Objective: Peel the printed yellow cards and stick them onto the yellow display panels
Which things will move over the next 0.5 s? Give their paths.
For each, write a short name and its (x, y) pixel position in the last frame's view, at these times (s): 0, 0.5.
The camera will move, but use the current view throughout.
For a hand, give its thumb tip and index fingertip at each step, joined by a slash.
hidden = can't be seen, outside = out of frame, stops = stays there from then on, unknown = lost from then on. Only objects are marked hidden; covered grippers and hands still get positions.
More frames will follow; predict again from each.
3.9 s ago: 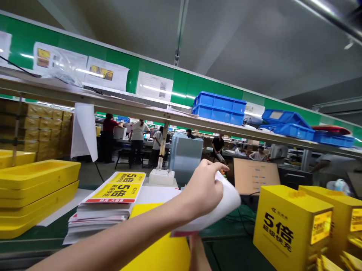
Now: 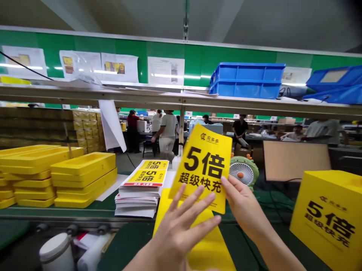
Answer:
yellow printed sticker: (203, 167) (195, 214)
left hand: (213, 245)/(214, 210) (169, 222)/(161, 208)
right hand: (219, 178)/(212, 171) (211, 219)/(202, 210)

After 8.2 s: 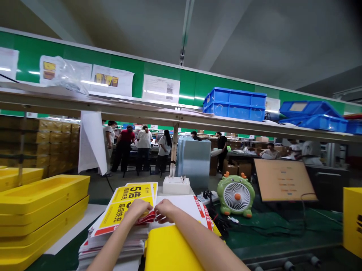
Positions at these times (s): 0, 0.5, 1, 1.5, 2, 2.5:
yellow printed sticker: (122, 213) (114, 227) hidden hidden hidden hidden
white backing sheet with red stripe: (126, 209) (140, 213) (143, 214) stops
right hand: (152, 208)/(153, 210) (163, 205)/(165, 207) outside/(138, 243) outside outside outside

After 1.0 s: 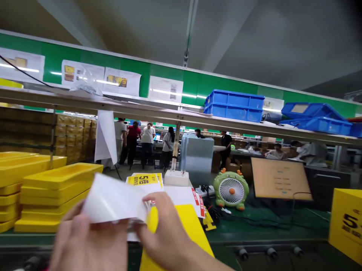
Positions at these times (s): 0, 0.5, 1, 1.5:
yellow printed sticker: (116, 199) hidden (190, 240) (184, 237)
left hand: (81, 217)/(92, 194) (174, 238)/(171, 238) (167, 253)/(165, 261) (164, 256)/(161, 265)
right hand: (137, 231)/(142, 202) (218, 240)/(206, 227) (206, 262)/(196, 257) (203, 264)/(194, 261)

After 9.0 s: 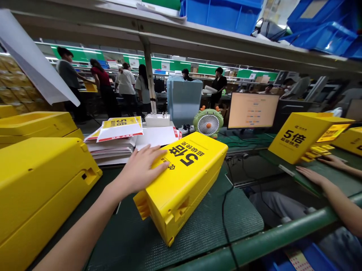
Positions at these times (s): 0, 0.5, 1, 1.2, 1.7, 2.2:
black power cable: (225, 218) (228, 231) (228, 240) (230, 250) (225, 248) (215, 245)
left hand: (168, 163)/(166, 153) (165, 159)/(160, 149) (165, 157)/(159, 149) (165, 157)/(159, 150) (166, 161)/(160, 151) (166, 165)/(161, 154)

